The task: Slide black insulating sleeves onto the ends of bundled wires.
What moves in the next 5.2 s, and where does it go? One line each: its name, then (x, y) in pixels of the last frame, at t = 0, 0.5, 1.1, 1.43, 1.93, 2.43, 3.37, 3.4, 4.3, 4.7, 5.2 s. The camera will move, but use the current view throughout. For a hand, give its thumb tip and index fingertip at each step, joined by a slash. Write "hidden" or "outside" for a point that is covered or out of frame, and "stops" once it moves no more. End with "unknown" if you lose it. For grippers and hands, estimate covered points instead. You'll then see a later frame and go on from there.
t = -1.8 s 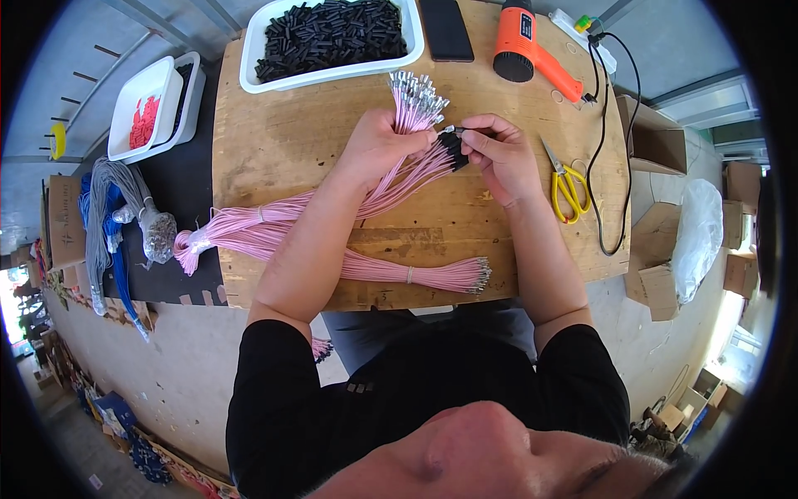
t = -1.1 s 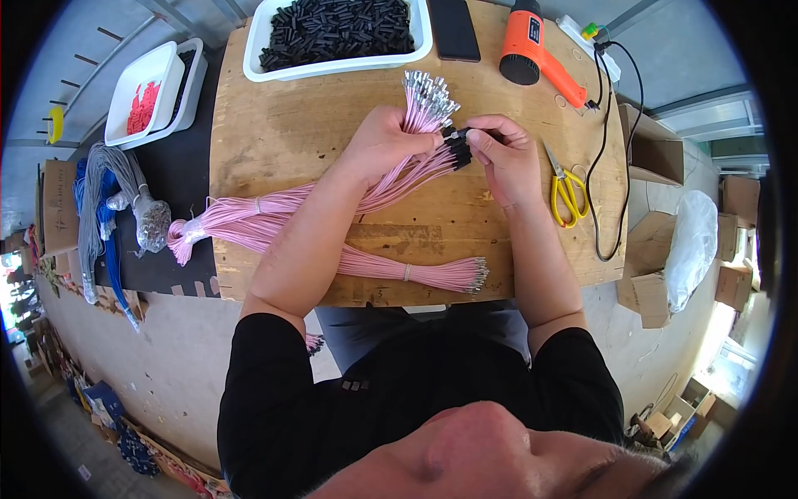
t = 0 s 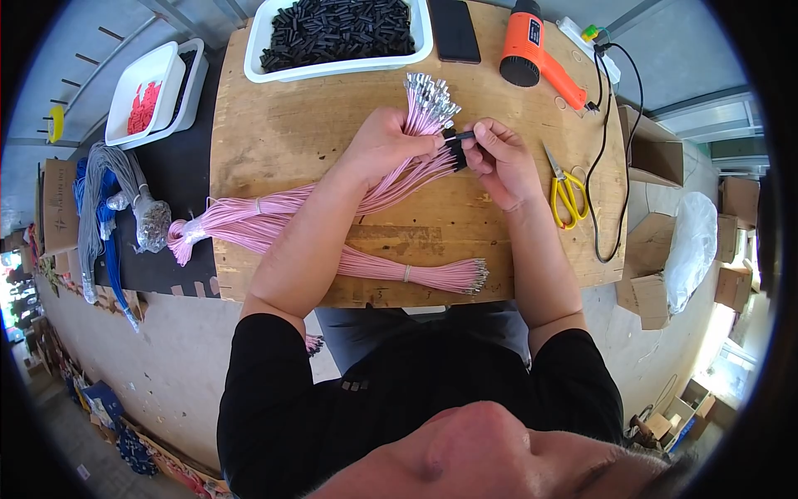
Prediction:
black insulating sleeve: hidden hidden (502, 126) (500, 124) (470, 129) (464, 131) (464, 135) (463, 135) (465, 134) (458, 137) hidden
left hand: (438, 141)/(435, 142) (440, 144)/(436, 142) (442, 145)/(435, 136) (440, 137)/(434, 130) (436, 135)/(433, 131) (437, 140)/(433, 133) (439, 145)/(435, 140) (440, 145)/(435, 140) (440, 145)/(437, 139) (439, 145)/(436, 139) (433, 133)/(430, 126)
right hand: (483, 124)/(472, 129) (482, 127)/(471, 129) (498, 124)/(488, 110) (495, 123)/(483, 114) (478, 132)/(473, 117) (473, 136)/(469, 125) (474, 135)/(472, 126) (474, 135)/(471, 126) (481, 126)/(469, 130) (474, 127)/(464, 132) (465, 129)/(458, 118)

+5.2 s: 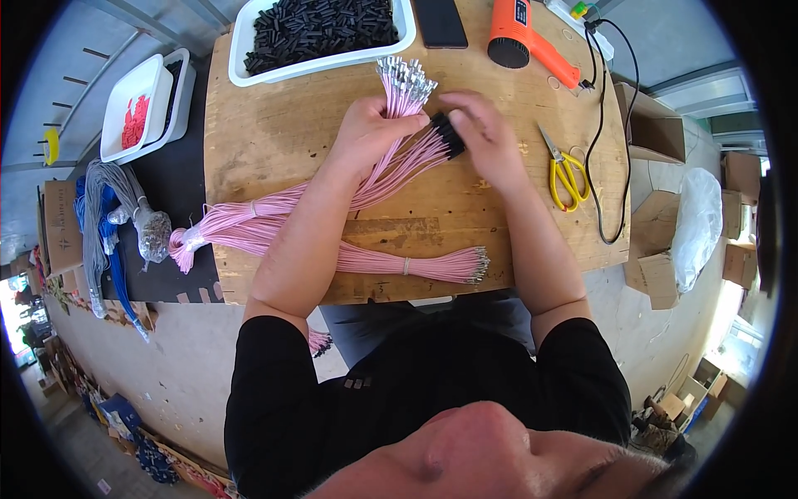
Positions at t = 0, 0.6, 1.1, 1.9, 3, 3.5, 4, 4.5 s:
handful of black sleeves: hidden hidden hidden hidden outside outside (484, 117) (484, 129)
left hand: (422, 122)/(419, 115) (423, 122)/(427, 118) (424, 121)/(425, 119) (436, 123)/(434, 124) (435, 122)/(433, 121) (437, 124)/(431, 123) (432, 126)/(426, 122) (429, 129)/(424, 127)
right hand: (455, 115)/(447, 104) (442, 165)/(445, 163) (468, 120)/(464, 121) (338, 56)/(311, 32) outside outside (476, 101)/(462, 92) (466, 117)/(459, 108)

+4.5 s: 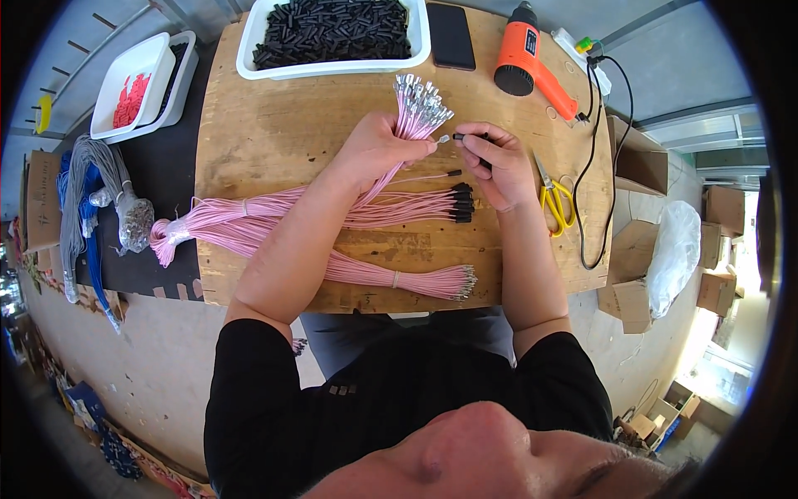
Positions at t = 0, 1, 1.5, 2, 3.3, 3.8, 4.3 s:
right hand: (468, 139)/(462, 130) (462, 147)/(458, 136) (477, 132)/(466, 128) (470, 137)/(459, 140) (455, 144)/(453, 134) (455, 141)/(456, 139) (452, 147)/(453, 145)

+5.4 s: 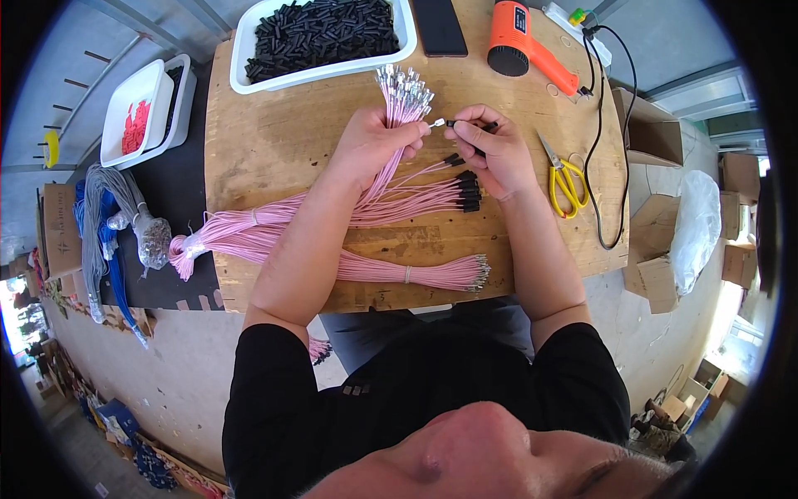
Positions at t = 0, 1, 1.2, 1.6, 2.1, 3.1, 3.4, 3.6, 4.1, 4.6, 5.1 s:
black insulating sleeve: (451, 124) (448, 126) (446, 129) (451, 126) (449, 130) (454, 140) (451, 148) hidden hidden hidden hidden
left hand: (425, 127)/(422, 128) (428, 134)/(425, 133) (429, 136)/(425, 134) (429, 135)/(424, 136) (430, 138)/(426, 137) (437, 150)/(432, 140) (438, 155)/(432, 144) (439, 157)/(431, 148) (429, 144)/(426, 139) (430, 139)/(427, 137) (429, 136)/(426, 135)
right hand: (461, 123)/(459, 119) (458, 123)/(455, 118) (458, 124)/(454, 121) (467, 116)/(461, 118) (466, 119)/(454, 122) (478, 114)/(471, 113) (465, 124)/(461, 119) (452, 136)/(450, 130) (453, 138)/(454, 134) (488, 109)/(469, 98) (489, 103)/(476, 111)

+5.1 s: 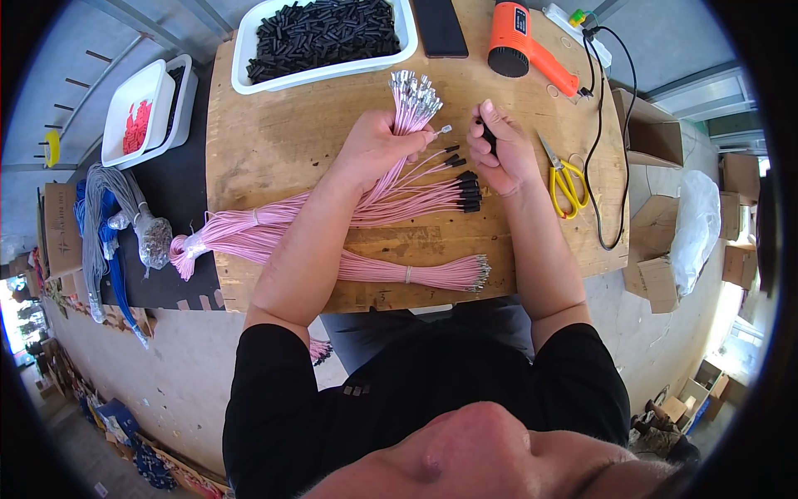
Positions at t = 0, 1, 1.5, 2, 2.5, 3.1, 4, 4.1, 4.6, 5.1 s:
handful of black sleeves: (487, 135) (481, 140) (486, 131) (488, 129) (477, 144) (478, 149) (480, 132) (480, 131) (491, 132) (507, 125)
right hand: (489, 104)/(476, 112) (461, 128)/(456, 117) (462, 125)/(456, 116) (463, 124)/(459, 118) (472, 116)/(457, 122) (465, 123)/(457, 126) (458, 128)/(455, 125) (456, 132)/(454, 126) (487, 112)/(467, 101) (513, 102)/(494, 99)

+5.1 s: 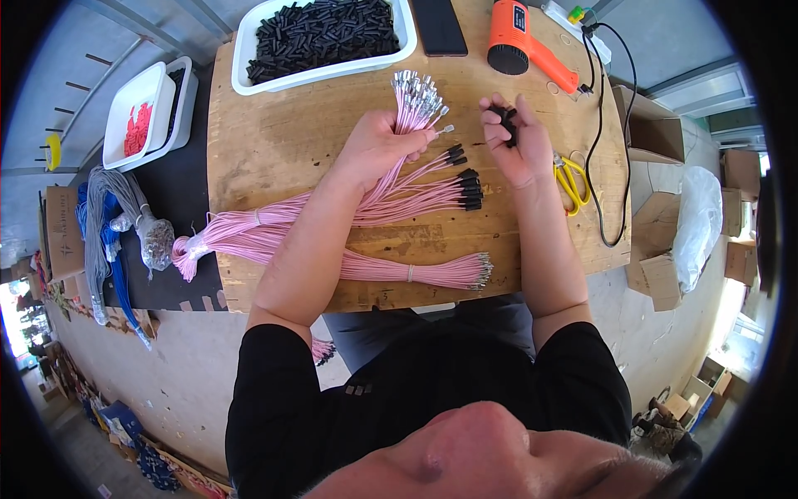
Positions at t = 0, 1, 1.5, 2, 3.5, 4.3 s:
handful of black sleeves: (506, 122) (499, 130) (490, 137) (483, 127) (483, 135) (480, 147)
black insulating sleeve: hidden hidden (471, 116) (453, 121) (456, 123) (450, 137)
right hand: (512, 100)/(492, 97) (498, 104)/(486, 104) (483, 108)/(475, 111) (462, 124)/(460, 115) (474, 111)/(465, 115) (466, 123)/(460, 127)

